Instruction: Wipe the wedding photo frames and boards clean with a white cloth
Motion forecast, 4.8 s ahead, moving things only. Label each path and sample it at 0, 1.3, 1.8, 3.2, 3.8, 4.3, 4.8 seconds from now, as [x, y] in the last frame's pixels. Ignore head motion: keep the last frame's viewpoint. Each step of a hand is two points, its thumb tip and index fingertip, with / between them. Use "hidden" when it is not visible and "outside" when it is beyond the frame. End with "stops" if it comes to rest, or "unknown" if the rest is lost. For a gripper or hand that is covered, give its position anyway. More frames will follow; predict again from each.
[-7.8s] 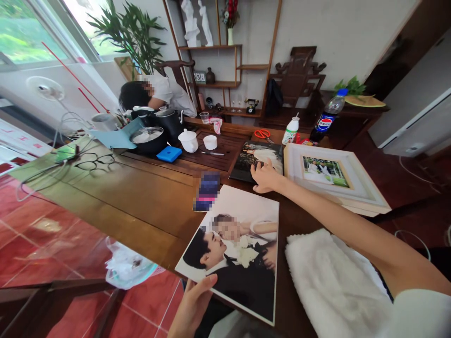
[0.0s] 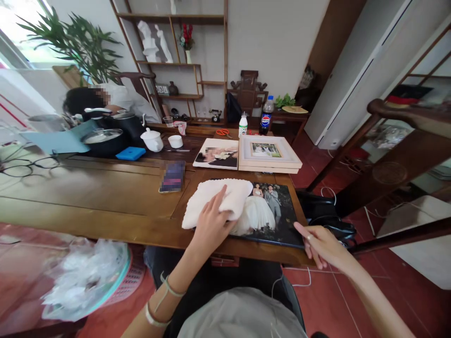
white cloth: [217, 201] [212, 187] [211, 184] [208, 188] [214, 206] [211, 208] [213, 188]
dark wedding photo board: [258, 212] [253, 227] [255, 237] [246, 244] stops
left hand: [230, 214]/[228, 220] [214, 196]/[224, 196] [225, 196]/[226, 196] [226, 194]/[227, 191] [231, 226]/[234, 221] [224, 228]/[227, 227] [227, 203]/[223, 199]
right hand: [294, 226]/[306, 249] [277, 210]/[279, 198] [275, 206]/[271, 198] [270, 211]/[266, 196] unknown

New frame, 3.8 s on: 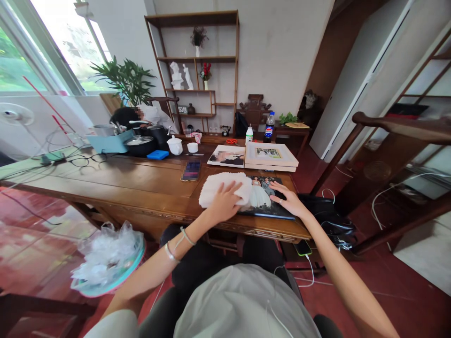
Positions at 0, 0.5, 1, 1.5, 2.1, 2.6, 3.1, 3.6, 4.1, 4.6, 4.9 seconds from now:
white cloth: [225, 190] [222, 191] [224, 178] [221, 197] [235, 184] [227, 183] [229, 202] [215, 185] [218, 182] [236, 196] [212, 182]
left hand: [238, 205]/[241, 203] [233, 206]/[235, 207] [235, 190]/[231, 188] [232, 215]/[232, 214] [248, 196]/[249, 194] [242, 192]/[243, 189] [244, 220]/[245, 220] [231, 196]/[231, 195] [233, 191]/[234, 189] [248, 214]/[249, 215] [226, 191]/[226, 190]

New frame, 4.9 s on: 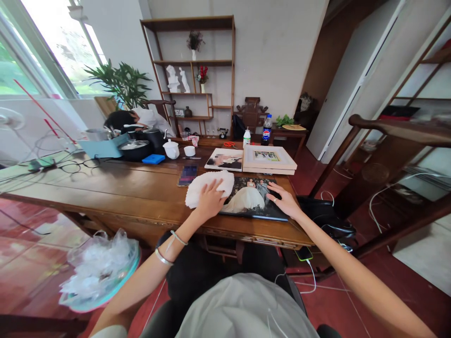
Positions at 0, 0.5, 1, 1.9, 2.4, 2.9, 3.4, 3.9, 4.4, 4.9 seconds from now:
white cloth: [209, 188] [224, 198] [216, 185] [210, 199] [215, 181] [236, 207] [235, 181] [239, 202] [256, 223] [242, 182]
left hand: [224, 196]/[224, 196] [237, 217]/[237, 217] [227, 199]/[228, 200] [223, 216]/[224, 217] [230, 193]/[228, 191] [246, 227]/[250, 225] [248, 194]/[248, 193] [255, 219]/[254, 215] [281, 241]/[277, 227] [255, 187]/[258, 183]

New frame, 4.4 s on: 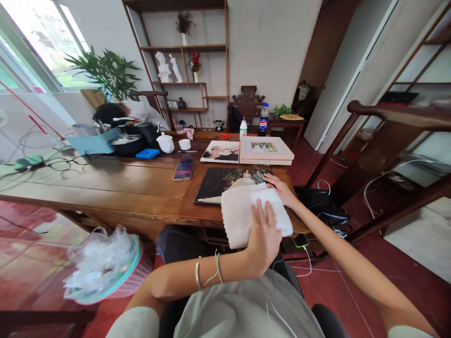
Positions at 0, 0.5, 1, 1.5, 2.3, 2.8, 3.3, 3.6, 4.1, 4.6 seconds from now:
white cloth: [254, 213] [240, 174] [234, 174] [225, 194] [205, 179] [211, 173] [225, 199] [222, 178] [233, 199] [235, 172]
left hand: [279, 230]/[275, 217] [252, 178]/[255, 174] [240, 179]/[245, 177] [229, 214]/[237, 210] [210, 195]/[210, 199] [222, 183]/[222, 182] [233, 220]/[234, 218] [235, 186]/[236, 182] [246, 219]/[246, 214] [247, 179]/[248, 177]

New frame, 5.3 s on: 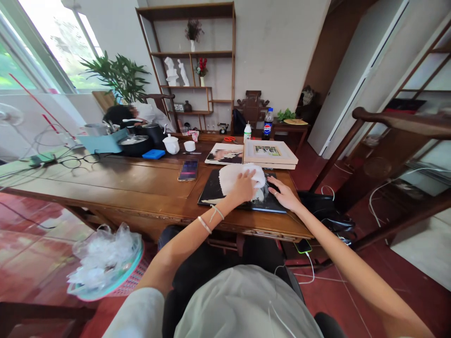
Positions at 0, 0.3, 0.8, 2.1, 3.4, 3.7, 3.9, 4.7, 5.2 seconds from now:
white cloth: [241, 178] [252, 202] [243, 185] hidden [228, 181] [206, 182] [208, 203] [210, 193] [214, 176]
left hand: [256, 189]/[256, 186] [270, 219]/[268, 214] [262, 195]/[260, 190] unknown

